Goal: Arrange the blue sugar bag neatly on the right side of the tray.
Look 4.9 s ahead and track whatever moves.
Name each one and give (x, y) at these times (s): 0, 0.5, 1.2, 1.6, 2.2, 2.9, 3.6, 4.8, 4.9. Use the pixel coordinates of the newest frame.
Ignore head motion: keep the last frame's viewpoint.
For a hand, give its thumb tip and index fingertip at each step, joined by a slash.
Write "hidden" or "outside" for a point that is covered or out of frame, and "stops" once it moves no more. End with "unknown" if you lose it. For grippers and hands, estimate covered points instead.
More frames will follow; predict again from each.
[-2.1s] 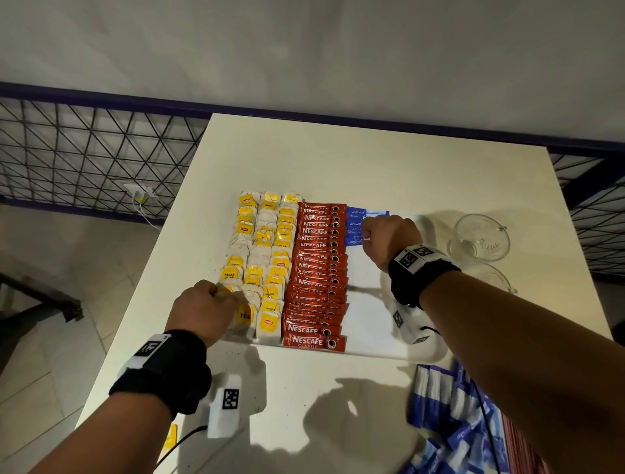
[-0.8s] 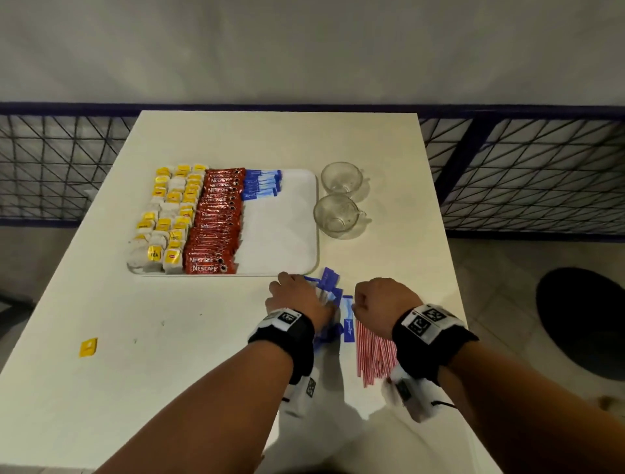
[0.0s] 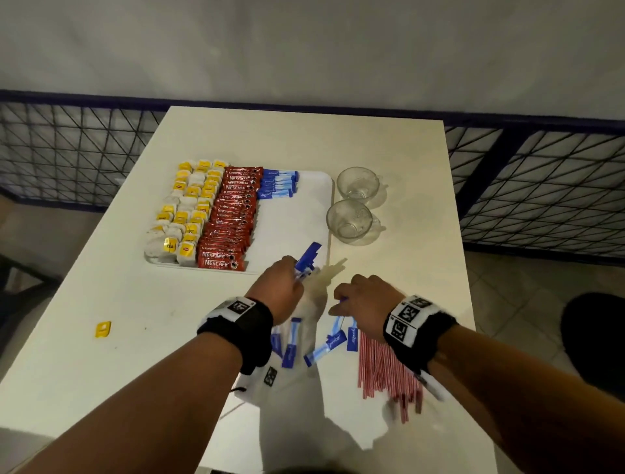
bunch of blue sugar sachets: (305, 264) (238, 255) (226, 232) (203, 206) (183, 218) (155, 205) (135, 225) (150, 197) (156, 193)
blue sugar sachet: (338, 323) (327, 318) (263, 233) (246, 208) (205, 215) (235, 196) (267, 194) (257, 187) (256, 186)
left hand: (299, 276)/(295, 271) (244, 258)/(250, 254) (256, 226)/(252, 237) (228, 215)/(220, 219) (214, 219)/(210, 225) (183, 210)/(180, 210) (151, 228)/(148, 238) (161, 179)/(171, 191) (167, 174)/(183, 190)
right hand: (354, 313)/(324, 306) (336, 306)/(332, 305) (280, 234)/(273, 249) (270, 211)/(270, 228) (223, 228)/(224, 227) (250, 195)/(252, 199) (284, 193)/(282, 198) (202, 183)/(210, 187) (172, 205)/(184, 202)

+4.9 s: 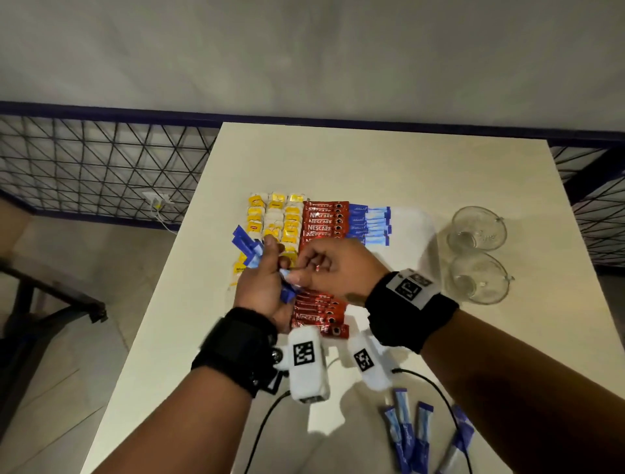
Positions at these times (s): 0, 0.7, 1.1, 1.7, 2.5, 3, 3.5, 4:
bunch of blue sugar sachets: (254, 254) (268, 259) (268, 270) (296, 278) (202, 280) (207, 281) (206, 281) (190, 261)
blue sugar sachet: (288, 278) (328, 277) (341, 286) (372, 296) (368, 246) stops
left hand: (272, 233)/(287, 249) (308, 261)/(298, 260) (321, 283)/(319, 287) (348, 287)/(337, 287) (226, 290)/(215, 292) (229, 296)/(222, 298) (228, 296)/(223, 297) (222, 264)/(220, 277)
right hand: (288, 277)/(298, 271) (329, 276)/(331, 275) (350, 311)/(346, 274) (397, 289)/(393, 294) (381, 236)/(376, 244) (383, 240)/(374, 240) (382, 239)/(370, 237) (378, 225)/(372, 228)

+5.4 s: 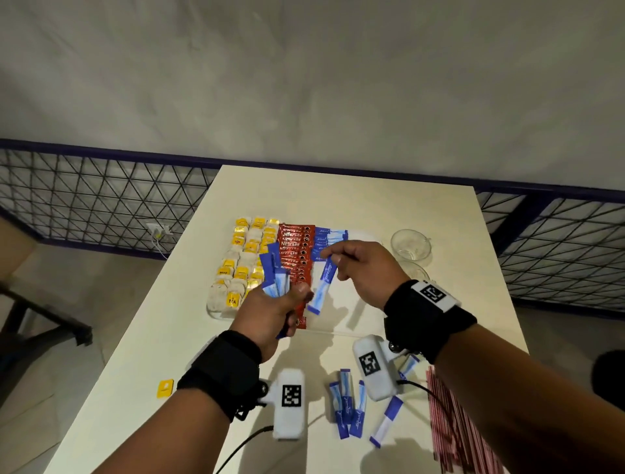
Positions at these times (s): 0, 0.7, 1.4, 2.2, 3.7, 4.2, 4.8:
bunch of blue sugar sachets: (276, 278) (253, 264) (182, 273) (182, 275) (196, 262) (264, 274) (284, 292)
blue sugar sachet: (323, 284) (309, 277) (330, 265) stops
blue sugar sachet: hidden hidden hidden hidden hidden (278, 274) (330, 284)
left hand: (306, 285)/(304, 294) (291, 270)/(279, 269) (204, 283)/(196, 284) (205, 281)/(199, 282) (214, 259)/(219, 267) (286, 281)/(287, 285) (313, 298)/(316, 304)
right hand: (333, 256)/(320, 257) (313, 274)/(312, 275) (344, 259)/(334, 263) (333, 254)/(330, 258) (313, 242)/(314, 232) (277, 262)/(279, 275) (351, 269)/(346, 279)

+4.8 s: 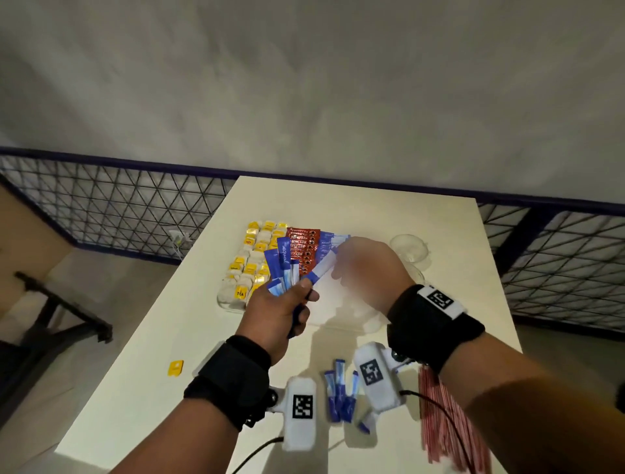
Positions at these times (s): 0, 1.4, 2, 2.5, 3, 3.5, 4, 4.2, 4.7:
bunch of blue sugar sachets: (281, 273) (256, 264) (234, 269) (235, 271) (236, 269) (272, 277) (273, 264) (275, 264) (283, 276)
blue sugar sachet: hidden hidden hidden hidden hidden (284, 263) (311, 277) (307, 288) (311, 306)
left hand: (306, 280)/(309, 285) (269, 271)/(269, 271) (247, 275)/(247, 276) (248, 277)/(247, 280) (250, 275)/(249, 279) (287, 281)/(287, 286) (294, 269)/(281, 279) (291, 270)/(290, 275) (299, 283)/(297, 289)
right hand: (340, 254)/(335, 262) (354, 281)/(346, 274) (340, 269)/(340, 266) (349, 268)/(347, 270) (344, 266)/(352, 271) (286, 250)/(287, 259) (301, 265)/(307, 259) (297, 275)/(303, 270) (299, 287)/(304, 280)

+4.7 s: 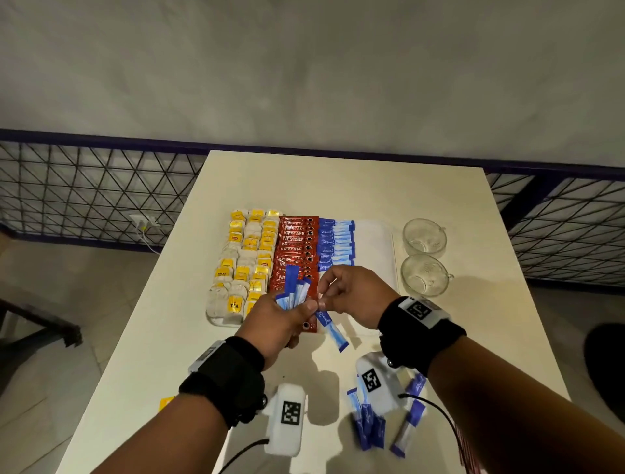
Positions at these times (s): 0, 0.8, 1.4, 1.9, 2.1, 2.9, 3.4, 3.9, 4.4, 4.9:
bunch of blue sugar sachets: (292, 292) (257, 295) (227, 297) (225, 298) stops
blue sugar sachet: (332, 328) (333, 268) (338, 271) (337, 270) (336, 270) (334, 274) stops
left hand: (313, 299)/(310, 307) (280, 294)/(284, 292) (247, 295)/(250, 300) (245, 296)/(249, 299) (246, 296)/(248, 299) (243, 296)/(247, 297) (240, 295)/(244, 297) (242, 296)/(247, 293) (241, 298)/(244, 299) (242, 296)/(246, 299)
right hand: (314, 305)/(319, 296) (358, 279)/(351, 270) (362, 276)/(352, 271) (355, 267)/(352, 270) (354, 266)/(355, 270) (351, 255)/(351, 241) (349, 255)/(346, 241) (334, 271)/(324, 263) stops

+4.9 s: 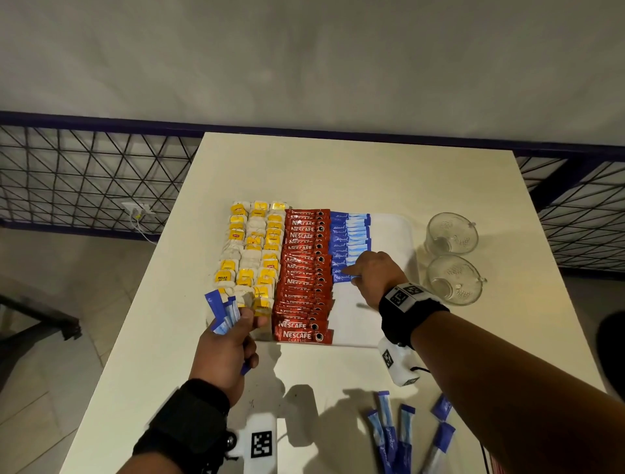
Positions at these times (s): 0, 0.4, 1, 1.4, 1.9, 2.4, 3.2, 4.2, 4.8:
bunch of blue sugar sachets: (224, 314) (224, 316) (273, 321) (273, 322) (270, 312) (234, 324) (224, 323) (248, 320) (286, 324)
blue sugar sachet: hidden hidden (304, 314) (335, 320) (339, 321) (364, 288) (353, 285) hidden (356, 294)
blue sugar sachet: hidden hidden hidden (291, 305) (288, 298) (250, 313) (237, 313) (265, 309) (342, 318)
left hand: (247, 308)/(251, 311) (249, 312)/(251, 317) (304, 321)/(312, 323) (301, 316)/(305, 328) (300, 315)/(295, 334) (257, 333)/(257, 339) (244, 330)/(241, 343) (266, 328)/(281, 336) (320, 323)/(317, 342)
right hand: (352, 273)/(340, 262) (347, 275)/(340, 262) (311, 294)/(311, 298) (357, 305)/(354, 310) (360, 316)/(365, 309) (381, 293)/(380, 290) (364, 288)/(367, 285) (335, 268)/(336, 282) (365, 315)/(374, 319)

